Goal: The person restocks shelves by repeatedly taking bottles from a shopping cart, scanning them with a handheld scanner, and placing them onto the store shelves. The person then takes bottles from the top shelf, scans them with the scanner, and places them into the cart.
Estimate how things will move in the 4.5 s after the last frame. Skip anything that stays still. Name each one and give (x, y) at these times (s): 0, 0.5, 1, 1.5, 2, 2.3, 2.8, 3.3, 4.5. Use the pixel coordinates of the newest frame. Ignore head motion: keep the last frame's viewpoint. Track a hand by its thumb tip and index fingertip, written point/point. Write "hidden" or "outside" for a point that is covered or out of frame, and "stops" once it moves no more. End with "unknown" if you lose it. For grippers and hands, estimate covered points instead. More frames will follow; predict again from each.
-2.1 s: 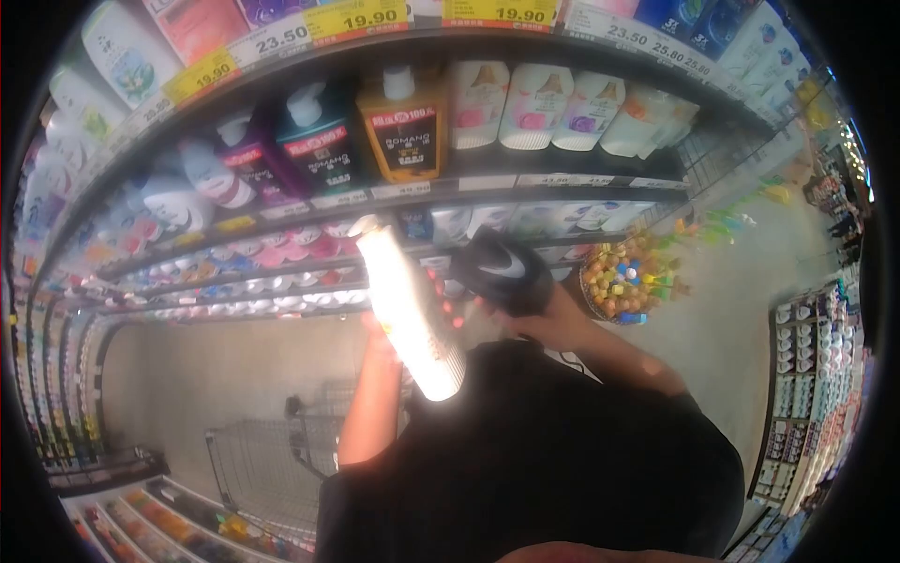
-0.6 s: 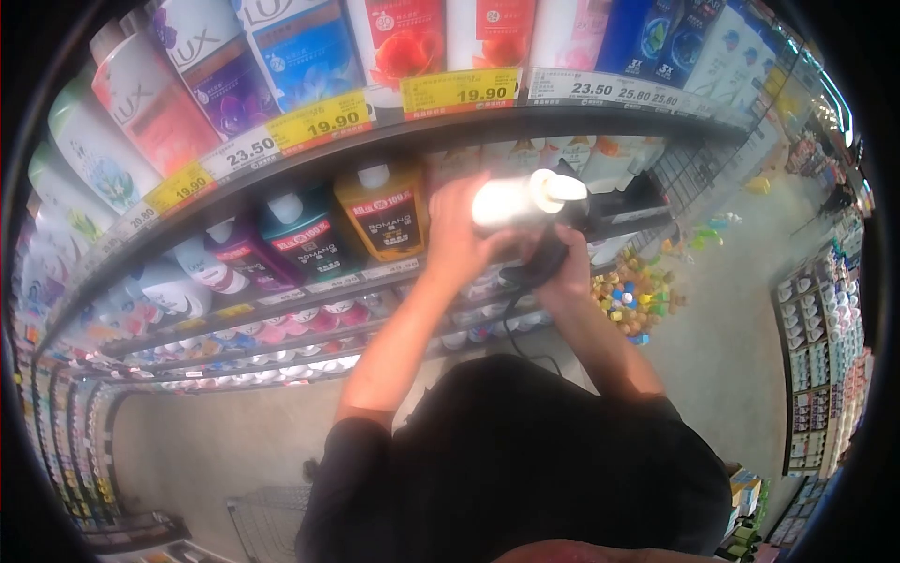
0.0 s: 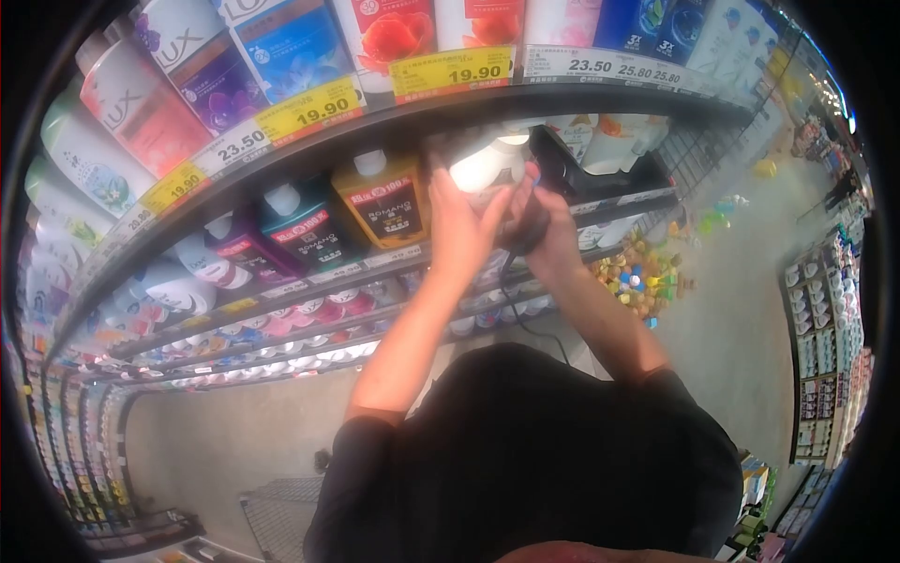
white pump bottle with pink label: (487, 166) (475, 180) (463, 184) (464, 195) stops
black handheld barcode scanner: (548, 169) (551, 175) (535, 173) (572, 281) (512, 407) (461, 492) (413, 539) (404, 530) (444, 518)
wire shopping cart: (283, 519) (283, 519) (283, 519) (283, 519) (283, 519) outside outside (365, 560) (365, 560)
white pump bottle with pink label: hidden hidden hidden hidden hidden (382, 545) (382, 545) (380, 533) outside
left hand: (508, 193)/(439, 154) (494, 242)/(444, 194) (482, 236)/(444, 197) (454, 365)/(427, 351) (429, 544)/(407, 553) (443, 551)/(444, 553) outside (390, 534)/(373, 533) outside
right hand: (539, 188)/(528, 167) (533, 202)/(525, 175) (518, 199)/(509, 175) (570, 319)/(568, 316) (535, 423)/(535, 427) (487, 502)/(482, 501) (433, 549)/(432, 545) (420, 542)/(419, 538) (464, 534)/(452, 527)

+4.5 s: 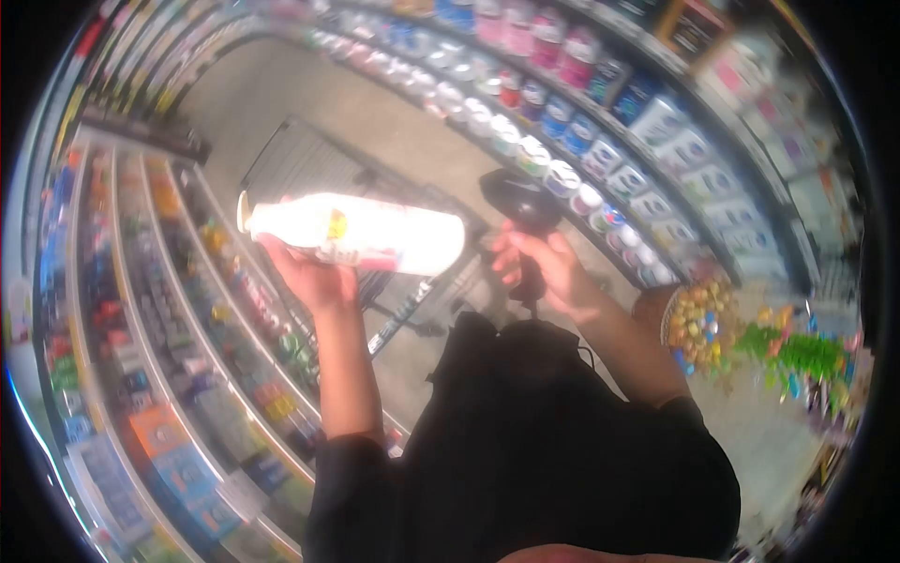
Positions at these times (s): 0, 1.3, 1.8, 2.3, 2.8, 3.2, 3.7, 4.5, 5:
black handheld barcode scanner: (522, 201) (669, 318) (652, 330) (662, 334) (657, 320) (654, 306) (655, 305) (663, 303) (665, 302)
white pump bottle with pink label: (363, 234) (583, 218) (592, 239) (587, 228) (573, 224) (568, 211) (575, 212) (571, 206) (578, 213)
left hand: (258, 242)/(287, 199) (584, 241)/(572, 215) (592, 264)/(576, 221) (589, 264)/(562, 208) (573, 257)/(553, 205) (566, 231)/(552, 203) (571, 227)/(564, 217) (551, 221)/(548, 188) (556, 228)/(553, 190)
right hand: (518, 236)/(504, 228) (655, 362)/(652, 339) (640, 375)/(638, 368) (649, 372)/(644, 352) (645, 359)/(640, 353) (643, 346)/(639, 343) (641, 344)/(639, 340) (652, 343)/(650, 318) (653, 345)/(650, 325)

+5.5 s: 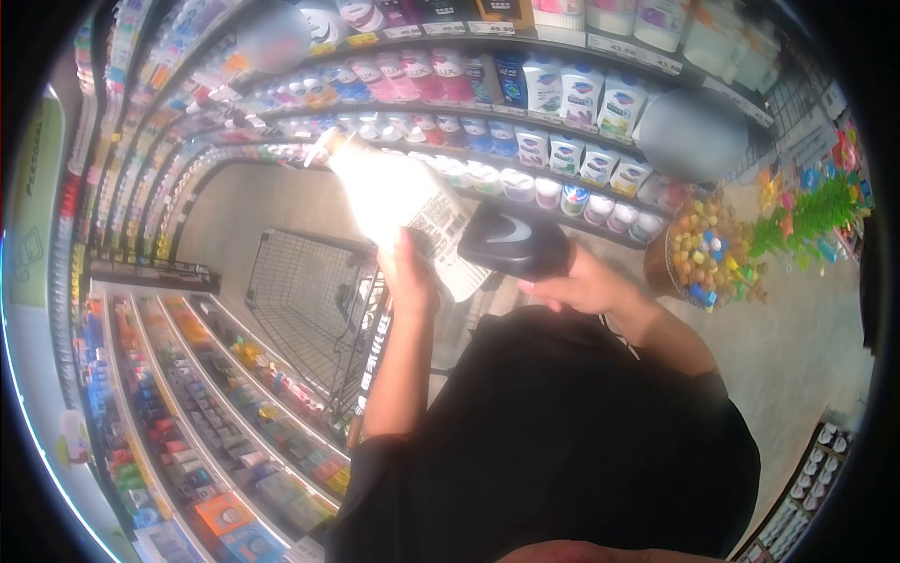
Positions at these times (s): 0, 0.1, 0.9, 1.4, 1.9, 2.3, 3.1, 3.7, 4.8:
black handheld barcode scanner: (515, 239) (510, 239) (525, 209) (508, 210) (432, 210) (450, 237) (647, 130) (716, 75) (682, 12)
white pump bottle with pink label: (404, 211) (401, 213) (435, 231) (408, 238) (306, 263) (363, 212) (564, 74) (667, 26) outside
left hand: (392, 230)/(405, 206) (388, 231)/(402, 207) (398, 237)/(435, 209) (337, 262)/(414, 185) (245, 330)/(295, 207) (309, 219)/(356, 185) (557, 61)/(553, 54) (668, 52)/outside (631, 5)/outside
right hand: (524, 285)/(514, 266) (519, 286)/(509, 263) (507, 268)/(509, 215) (504, 268)/(495, 220) (404, 291)/(408, 215) (406, 303)/(443, 227) (619, 154)/(627, 135) (679, 67)/(687, 52) (656, 15)/(661, 6)

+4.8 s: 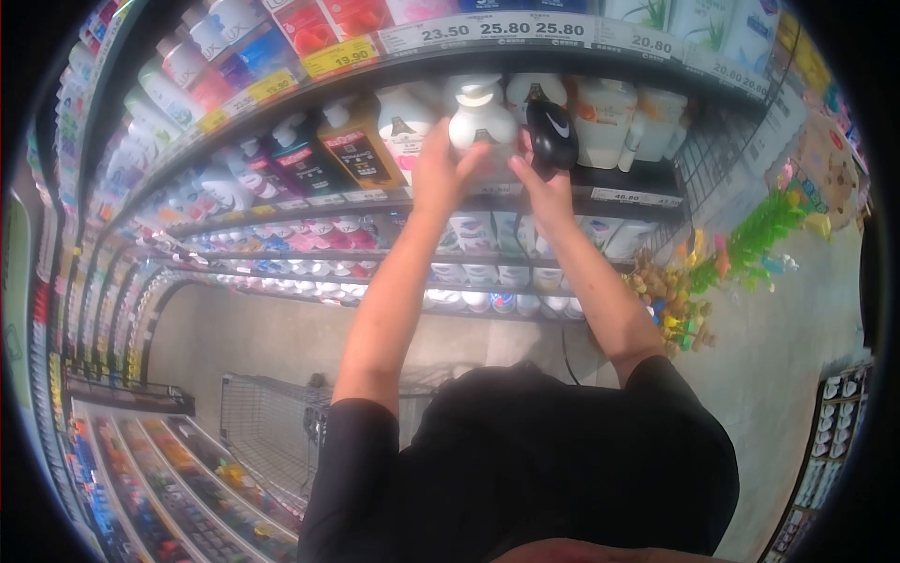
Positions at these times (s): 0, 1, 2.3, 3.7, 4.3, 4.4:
black handheld barcode scanner: (548, 135) (536, 137) (302, 453) (309, 430) (305, 431) (301, 432)
white pump bottle with pink label: (481, 132) (475, 129) (505, 121) stops
white pump bottle: hidden hidden (269, 468) (309, 431) (314, 438) (314, 438)
left hand: (488, 150)/(458, 121) (477, 161)/(447, 129) (291, 496)/(288, 493) (313, 436)/(306, 433) (329, 463)/(322, 454) (327, 463)/(319, 450)
right hand: (516, 157)/(524, 135) (508, 162)/(514, 143) (320, 470)/(314, 465) (318, 452)/(317, 451) (312, 451)/(314, 450) (308, 451)/(310, 450)

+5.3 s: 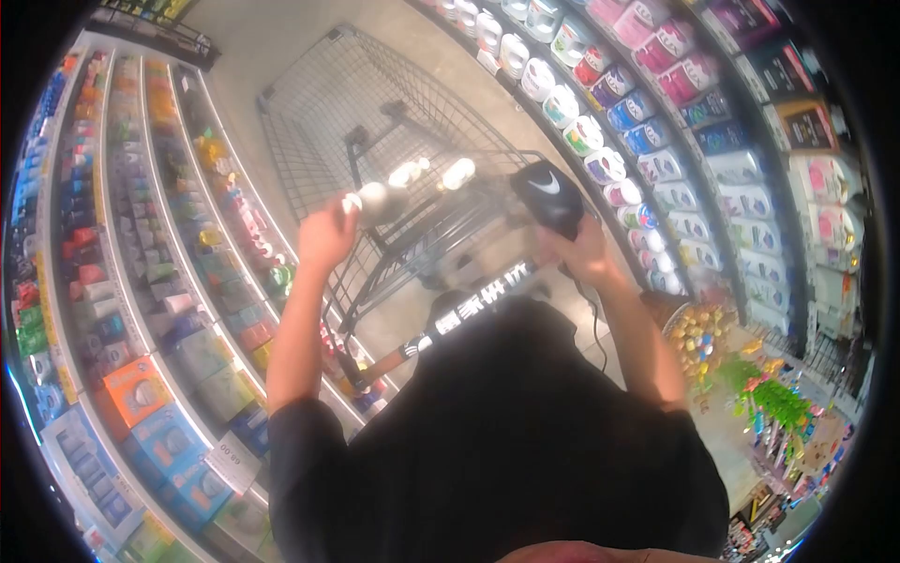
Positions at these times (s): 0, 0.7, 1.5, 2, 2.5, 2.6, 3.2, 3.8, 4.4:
black handheld barcode scanner: (547, 197) (726, 293) (772, 383) (744, 413) (722, 422) (722, 417) (720, 425) (720, 418) (726, 410)
white pump bottle with gold collar: (371, 204) (690, 300) (772, 319) (783, 330) (766, 343) (767, 342) (766, 366) (772, 371) (779, 360)
left hand: (355, 208)/(344, 197) (680, 192)/(644, 148) (775, 329)/(776, 300) (766, 368)/(765, 313) (752, 375)/(752, 324) (749, 377)/(748, 331) (761, 401)/(751, 340) (756, 413)/(758, 345) (762, 401)/(763, 336)
right hand: (541, 234)/(544, 222) (706, 326)/(694, 286) (752, 402)/(767, 379) (717, 447)/(738, 411) (694, 455)/(707, 429) (692, 452)/(702, 431) (691, 457)/(700, 439) (692, 451)/(703, 429) (699, 445)/(710, 420)

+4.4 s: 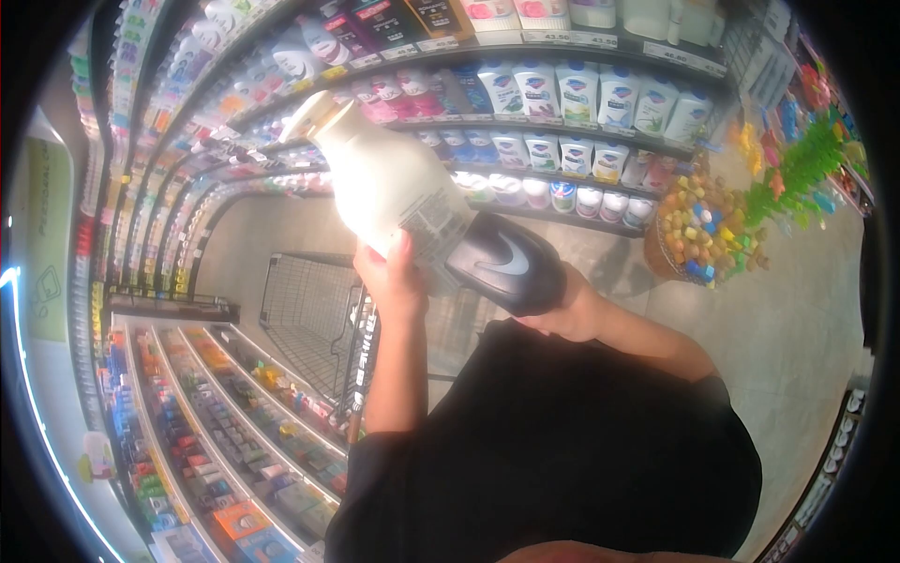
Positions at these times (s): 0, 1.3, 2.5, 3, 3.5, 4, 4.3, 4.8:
black handheld barcode scanner: (506, 263) (499, 253) (479, 240) (481, 236) (490, 246) (484, 250) (516, 219) (523, 184)
white pump bottle with gold collar: (395, 190) (389, 182) (375, 182) (381, 182) (386, 183) (380, 191) (389, 199) (415, 211)
left hand: (398, 231)/(389, 200) (392, 220)/(388, 190) (376, 213)/(378, 193) unknown
right hand: (518, 323)/(503, 289) (509, 308)/(499, 284) (489, 295)/(478, 269) (491, 287)/(480, 263) (498, 295)/(489, 271) (494, 301)/(484, 275) (508, 271)/(500, 244) (506, 230)/(502, 205)

